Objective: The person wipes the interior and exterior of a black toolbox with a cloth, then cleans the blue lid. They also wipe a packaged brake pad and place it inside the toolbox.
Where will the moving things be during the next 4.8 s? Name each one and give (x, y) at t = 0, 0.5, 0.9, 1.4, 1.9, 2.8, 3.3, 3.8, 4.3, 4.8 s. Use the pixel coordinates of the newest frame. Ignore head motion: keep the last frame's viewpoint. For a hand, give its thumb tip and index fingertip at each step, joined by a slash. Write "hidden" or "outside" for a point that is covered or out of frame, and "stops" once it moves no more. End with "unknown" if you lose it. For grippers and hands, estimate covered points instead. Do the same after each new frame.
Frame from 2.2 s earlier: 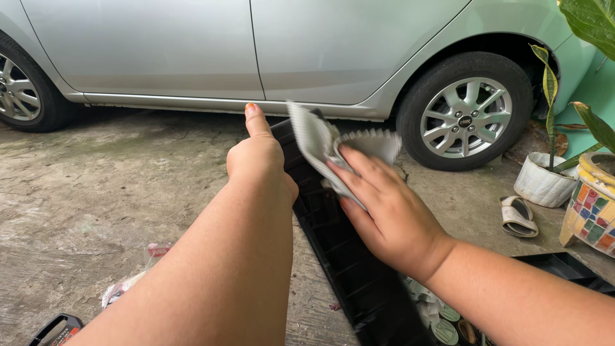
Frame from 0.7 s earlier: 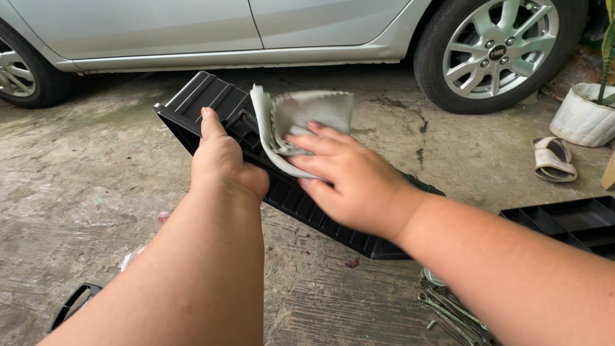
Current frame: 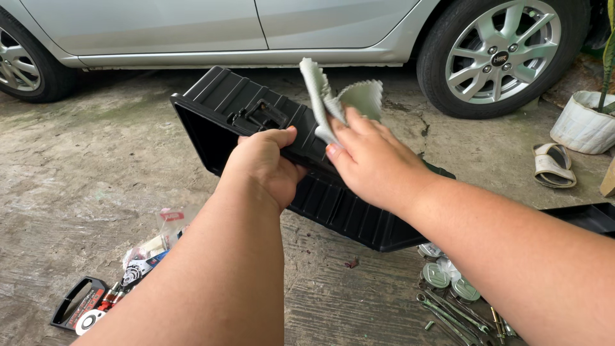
black toolbox with blue lid: (307, 163) (311, 165) (310, 166) (302, 156) (304, 148) (306, 162) (312, 164) (320, 162) (367, 160) (349, 139)
light gray cloth: (336, 104) (342, 107) (364, 128) (356, 119) (364, 117) (361, 166) (336, 104) (354, 101) (420, 150) (419, 183)
left hand: (287, 126)/(278, 119) (296, 126)/(274, 119) (289, 130)/(262, 126) (278, 119)/(273, 125) (309, 134)/(278, 135) (269, 115)/(270, 135) (280, 119)/(281, 129) (292, 117)/(295, 125) (379, 127)/(354, 112) (386, 176)/(378, 155)
right hand: (332, 149)/(334, 122) (340, 154)/(338, 133) (364, 153)/(360, 149) (367, 154)/(359, 136) (372, 162)/(371, 167) (370, 161)/(352, 172) (353, 140)/(335, 133) (374, 119)/(359, 111) (425, 105)/(403, 128) (412, 94)/(396, 136)

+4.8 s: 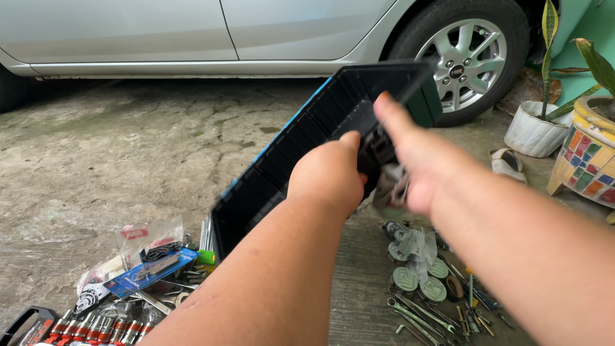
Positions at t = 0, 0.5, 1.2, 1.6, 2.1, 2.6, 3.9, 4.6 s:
black toolbox with blue lid: (322, 144) (325, 211) (310, 252) (324, 252) (336, 246) (330, 245) (341, 278) (342, 283)
light gray cloth: (390, 187) (363, 272) (415, 334) (386, 248) (355, 255) (373, 250) (350, 239) (312, 246)
left hand: (358, 180)/(350, 160) (345, 260)/(345, 235) (305, 313)/(308, 301) (308, 311)/(298, 280) (253, 301)/(236, 263) (249, 303)/(230, 260) (288, 263)/(271, 239) (297, 273)/(273, 252)
right hand: (380, 98)/(367, 141) (376, 222)/(369, 226) (405, 315)/(398, 314) (389, 249)/(383, 238) (346, 286)/(349, 258) (378, 263)/(377, 257) (352, 235)/(365, 212) (319, 267)/(307, 245)

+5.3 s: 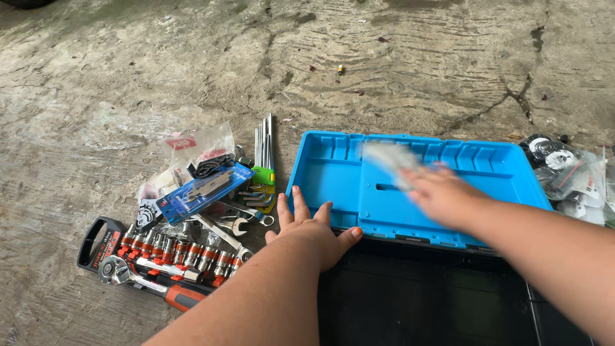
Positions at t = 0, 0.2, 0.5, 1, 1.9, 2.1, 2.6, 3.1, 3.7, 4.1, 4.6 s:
light gray cloth: (396, 161) (416, 160) (386, 171) (362, 184) (479, 140) (359, 184) (397, 182) (392, 182) (382, 168) (342, 198) (384, 165)
left hand: (362, 231)/(326, 205) (362, 232)/(327, 209) (373, 246)/(327, 225) (373, 250)/(321, 209) (372, 246)/(325, 214) (373, 247)/(326, 214) (375, 250)/(327, 217) (373, 253)/(325, 219) (374, 250)/(326, 216) (375, 250)/(326, 213) unknown
right hand: (413, 197)/(402, 170) (410, 190)/(417, 164) (401, 206)/(397, 179) (396, 211)/(382, 187) (464, 168)/(478, 140) (397, 215)/(373, 192) (433, 196)/(419, 194) (421, 194)/(419, 189) (401, 204)/(392, 176) (372, 224)/(352, 207) (407, 199)/(395, 185)

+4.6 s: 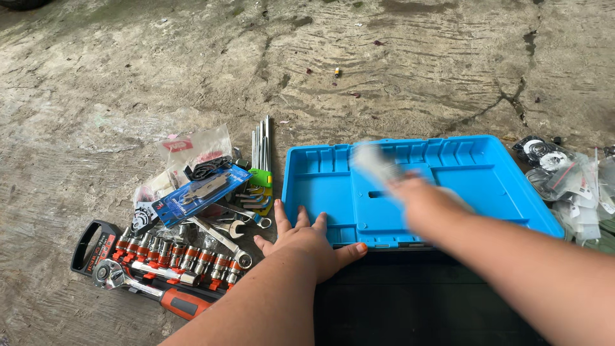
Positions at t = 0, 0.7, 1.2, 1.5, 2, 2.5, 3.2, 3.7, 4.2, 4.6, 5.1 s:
black toolbox with blue lid: (422, 252) (422, 251) (423, 256) (423, 256) (423, 256) (423, 256) (423, 256) (419, 256) (417, 263) (418, 264) (422, 254)
light gray cloth: (380, 168) (353, 174) (376, 173) (382, 150) (400, 178) (392, 161) (407, 167) (412, 174) (387, 184) (398, 211) (406, 175)
right hand: (402, 202)/(390, 189) (385, 203)/(385, 194) (403, 198)/(376, 165) (391, 134)/(384, 117) (416, 101)/(406, 109) (435, 133)/(418, 118) (383, 165)/(394, 148) (403, 211)/(395, 172) (385, 209)/(372, 188) (376, 195)/(367, 184) (409, 196)/(395, 166)

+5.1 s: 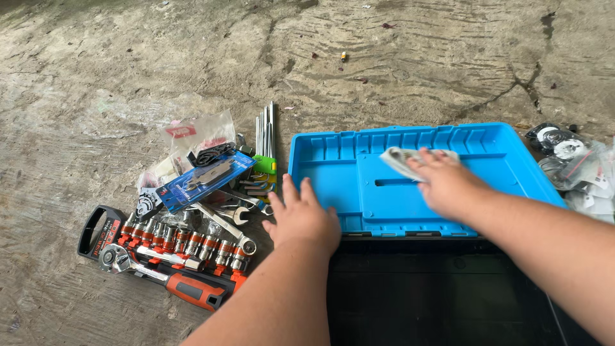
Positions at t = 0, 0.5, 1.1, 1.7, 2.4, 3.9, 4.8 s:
black toolbox with blue lid: (428, 240) (427, 239) (425, 238) (419, 240) (422, 240) (417, 241) (411, 243)
light gray cloth: (411, 161) (403, 159) (379, 197) (374, 218) (432, 220) (465, 164) (444, 149)
left hand: (329, 209)/(303, 177) (336, 214)/(307, 180) (328, 224)/(301, 181) (325, 225)/(301, 182) (330, 219)/(300, 182) (422, 235)/(384, 187) (426, 240)/(388, 193)
right hand: (414, 183)/(400, 152) (409, 183)/(391, 154) (429, 212)/(371, 212) (408, 219)/(362, 225) (446, 216)/(423, 227) (498, 192)/(470, 160) (461, 155)/(456, 150)

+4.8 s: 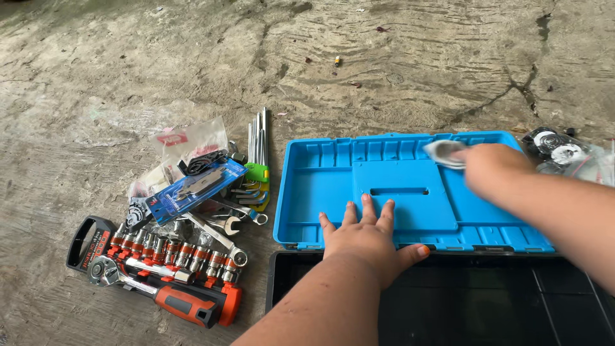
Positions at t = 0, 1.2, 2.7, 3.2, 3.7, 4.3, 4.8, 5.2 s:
black toolbox with blue lid: (413, 252) (421, 251) (427, 250) (430, 251) (423, 253) (420, 278) (422, 267) (429, 259)
light gray cloth: (446, 154) (353, 174) (310, 174) (312, 181) (317, 189) (395, 211) (486, 228) (473, 225)
left hand: (429, 250)/(390, 201) (369, 181)/(343, 175) (328, 204)/(330, 172) (332, 240)/(332, 217) (338, 251)/(339, 228) (394, 259)/(365, 227) (364, 259)/(361, 256) (368, 255)/(356, 243)
right hand: (464, 161)/(458, 155) (370, 188)/(354, 193) (399, 215)/(394, 180) (402, 215)/(393, 179) (399, 216)/(392, 179) (399, 225)/(389, 190) (500, 234)/(496, 230) (474, 229)/(494, 234)

